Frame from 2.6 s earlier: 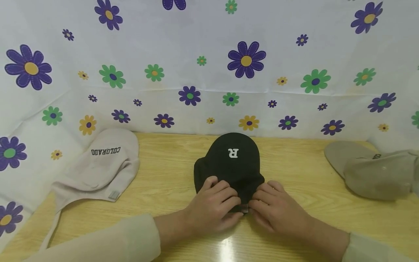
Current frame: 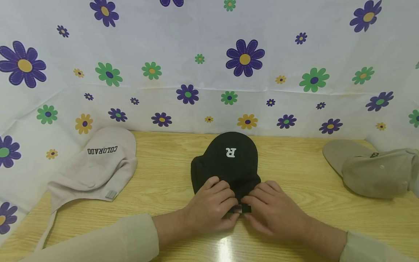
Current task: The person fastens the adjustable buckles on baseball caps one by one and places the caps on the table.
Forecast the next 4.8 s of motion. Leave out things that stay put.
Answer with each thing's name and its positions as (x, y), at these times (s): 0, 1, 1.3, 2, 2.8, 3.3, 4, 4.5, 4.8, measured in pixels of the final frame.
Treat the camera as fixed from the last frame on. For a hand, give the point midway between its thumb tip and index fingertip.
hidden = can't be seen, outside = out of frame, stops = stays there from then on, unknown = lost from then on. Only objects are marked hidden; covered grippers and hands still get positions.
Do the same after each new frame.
right hand: (236, 203) (236, 206) (238, 205) (241, 205) (237, 206) (238, 206) (240, 205) (245, 206) (246, 206)

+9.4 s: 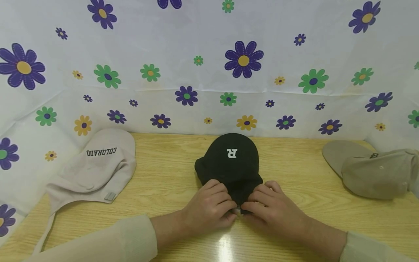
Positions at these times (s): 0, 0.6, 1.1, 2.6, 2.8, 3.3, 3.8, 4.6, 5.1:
right hand: (235, 208) (236, 208) (242, 209) (234, 211) (235, 211) (238, 211) (243, 211) (247, 213) (238, 208)

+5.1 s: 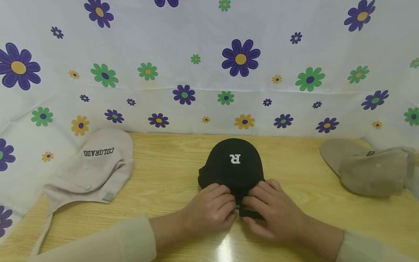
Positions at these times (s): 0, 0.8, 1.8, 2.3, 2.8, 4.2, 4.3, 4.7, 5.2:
black baseball cap with white R: (232, 173) (234, 175) (235, 174) (242, 173) (247, 172) (289, 176) (295, 177) (311, 174) (311, 173)
left hand: (227, 201) (229, 204) (230, 205) (223, 208) (210, 206) (143, 195) (139, 195) (130, 191) (118, 188)
right hand: (235, 205) (232, 208) (235, 202) (248, 199) (257, 198) (314, 199) (319, 200) (334, 200) (334, 198)

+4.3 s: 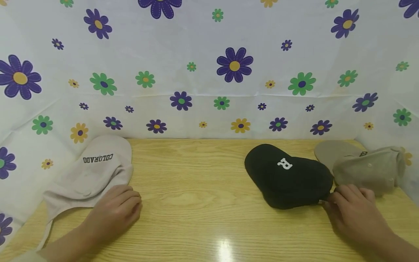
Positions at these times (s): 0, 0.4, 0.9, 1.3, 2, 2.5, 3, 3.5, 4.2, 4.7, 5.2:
black baseball cap with white R: (289, 178) (306, 175) (308, 174) (305, 173) stops
off-white COLORADO baseball cap: (92, 175) (92, 175) (92, 175) (94, 174) (95, 173) (97, 172) (107, 171) (112, 172) (120, 173) (124, 173) (134, 174)
left hand: (138, 199) (128, 195) (117, 192) (102, 191) (88, 192) (87, 193) (101, 193) (111, 193) (122, 195) (127, 195) (138, 195)
right hand: (314, 200) (328, 200) (329, 198) (327, 198) (318, 202) (319, 200) (314, 203) (309, 204) (299, 208) (294, 204) (290, 197)

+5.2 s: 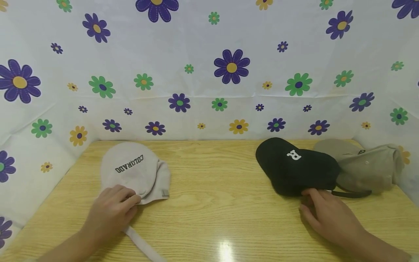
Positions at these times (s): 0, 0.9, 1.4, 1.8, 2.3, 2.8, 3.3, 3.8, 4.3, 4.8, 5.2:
off-white COLORADO baseball cap: (132, 175) (152, 176) (159, 176) (167, 176) (175, 177) (187, 180) (210, 192) (212, 195) (211, 192) stops
left hand: (136, 197) (155, 197) (163, 198) (171, 198) (181, 198) (194, 202) (213, 219) (216, 228) (213, 227) (213, 233) (214, 261)
right hand: (289, 197) (279, 202) (269, 202) (263, 202) (255, 202) (245, 203) (239, 207) (236, 220) (234, 221) (231, 219) (229, 217)

